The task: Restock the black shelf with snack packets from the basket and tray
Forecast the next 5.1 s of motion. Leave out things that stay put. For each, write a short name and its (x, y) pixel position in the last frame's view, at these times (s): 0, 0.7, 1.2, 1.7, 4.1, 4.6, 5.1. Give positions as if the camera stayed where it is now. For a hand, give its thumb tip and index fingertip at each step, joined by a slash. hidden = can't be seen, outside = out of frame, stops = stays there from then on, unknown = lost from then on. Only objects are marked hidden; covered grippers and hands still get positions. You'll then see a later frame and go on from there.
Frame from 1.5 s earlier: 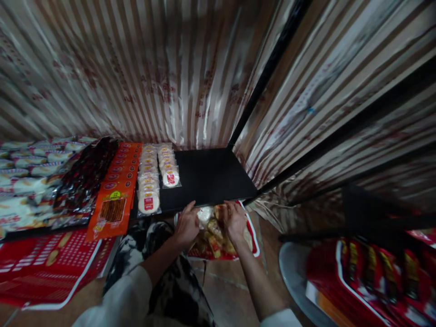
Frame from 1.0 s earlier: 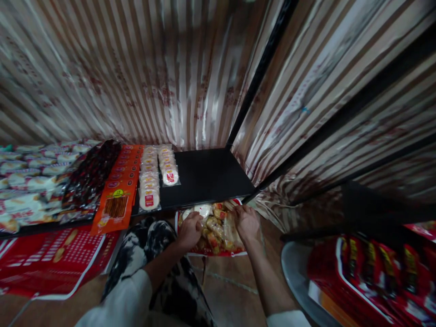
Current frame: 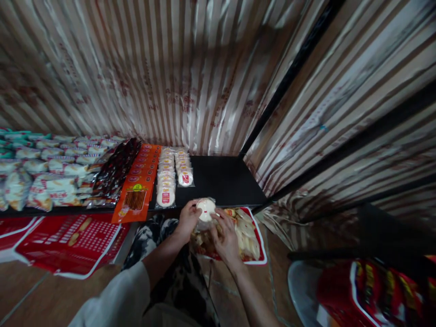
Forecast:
round white cake packet with red label: (205, 210) (199, 199) (194, 193) (192, 192) (187, 185) stops
round white cake packet with red label: hidden hidden hidden hidden (241, 215) (208, 219) (195, 207)
left hand: (203, 211)/(201, 202) (197, 198)/(191, 193) (191, 196)/(189, 195) (193, 197)/(191, 198) unknown
right hand: (213, 225)/(210, 216) (206, 197)/(205, 191) (202, 195)/(208, 185) (198, 191)/(198, 191) (255, 217)/(250, 214) (215, 207)/(209, 209) (200, 205)/(198, 202)

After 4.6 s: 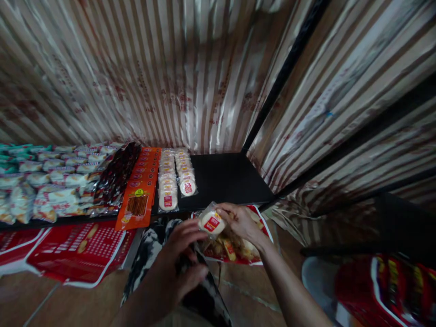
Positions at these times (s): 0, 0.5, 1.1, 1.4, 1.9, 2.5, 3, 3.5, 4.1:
round white cake packet with red label: (212, 223) (197, 210) (191, 193) (190, 194) (190, 193) (188, 190) (185, 188) (179, 185) (179, 185)
left hand: (202, 261)/(195, 231) (200, 213)/(197, 214) (191, 214)/(194, 202) (192, 211)/(193, 201) (191, 212)/(190, 200) (191, 209)/(190, 196) (177, 205)/(175, 193) (171, 201)/(172, 189) (169, 199)/(170, 188)
right hand: (218, 210)/(212, 211) (202, 208)/(200, 205) (196, 190)/(195, 187) (195, 190)/(195, 186) (195, 190)/(196, 187) (192, 193)/(193, 184) (189, 190)/(191, 181) (174, 182)/(173, 174) (165, 177)/(164, 170)

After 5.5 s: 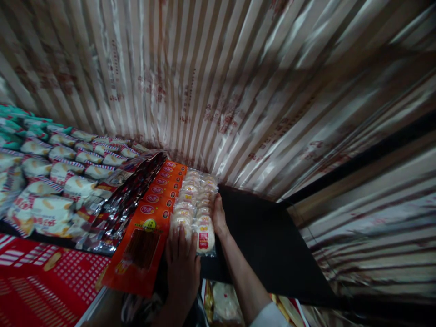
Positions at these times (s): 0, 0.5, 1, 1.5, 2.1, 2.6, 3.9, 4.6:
round white cake packet with red label: hidden hidden hidden (247, 302) (248, 315) outside (205, 247) (205, 245)
left hand: (199, 255)/(195, 234) (195, 253)/(194, 233) (194, 256)/(193, 236) (208, 310)/(219, 299) (211, 322)/(215, 320) outside/(233, 314) (199, 282)/(202, 258) (216, 307)/(223, 295)

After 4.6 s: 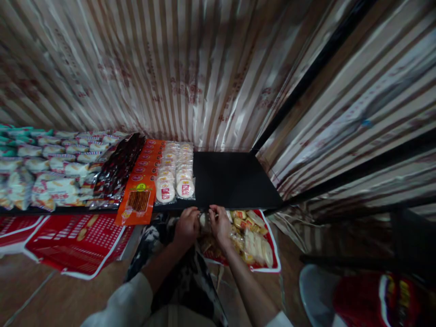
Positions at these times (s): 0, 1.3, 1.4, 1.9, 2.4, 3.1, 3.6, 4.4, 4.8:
round white cake packet with red label: hidden (217, 227) (218, 228) (216, 235) (202, 209) (190, 208) (187, 194) (185, 190) (184, 191)
left hand: (195, 219)/(201, 214) (214, 238)/(215, 221) (214, 237)/(216, 223) (209, 233)/(213, 229) (195, 221)/(191, 211) (181, 208)/(184, 199) (179, 209)/(182, 196) (168, 196)/(167, 186) (168, 196)/(168, 185)
right hand: (212, 210)/(210, 208) (225, 229)/(223, 224) (225, 230)/(223, 225) (226, 231)/(220, 225) (211, 215)/(210, 214) (194, 207)/(196, 198) (192, 195)/(196, 188) (186, 196)/(194, 185) (186, 194)/(192, 184)

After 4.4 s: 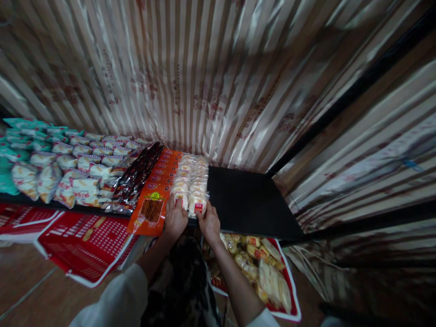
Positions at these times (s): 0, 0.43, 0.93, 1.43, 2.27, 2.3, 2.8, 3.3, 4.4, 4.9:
round white cake packet with red label: hidden hidden hidden (217, 241) (224, 252) (226, 253) (233, 255) (218, 244) (179, 208) (179, 206)
left hand: (181, 210)/(181, 198) (181, 210)/(182, 198) (204, 236)/(212, 234) (219, 251)/(222, 244) (223, 251)/(226, 249) (224, 252)/(226, 250) (224, 250)/(223, 240) (211, 239)/(212, 231) (174, 207)/(171, 197) (178, 207)/(172, 196)
right hand: (199, 212)/(207, 201) (199, 210)/(206, 200) (218, 239)/(214, 235) (218, 255)/(217, 242) (223, 259)/(224, 245) (224, 259)/(225, 246) (238, 263)/(236, 252) (223, 250)/(222, 242) (199, 215)/(199, 204) (197, 214)/(199, 202)

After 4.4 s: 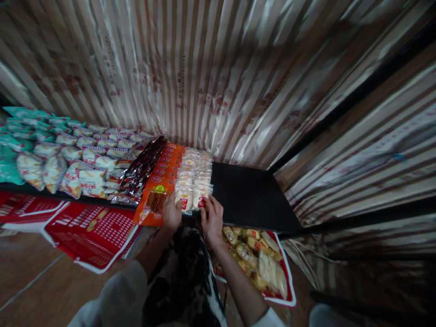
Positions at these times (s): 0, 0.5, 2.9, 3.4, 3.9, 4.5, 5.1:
right hand: (204, 208)/(203, 198) (201, 207)/(204, 195) (190, 198)/(198, 186) (190, 198)/(199, 186) (190, 198)/(199, 185) (221, 194)/(222, 187) (220, 177)/(213, 174)

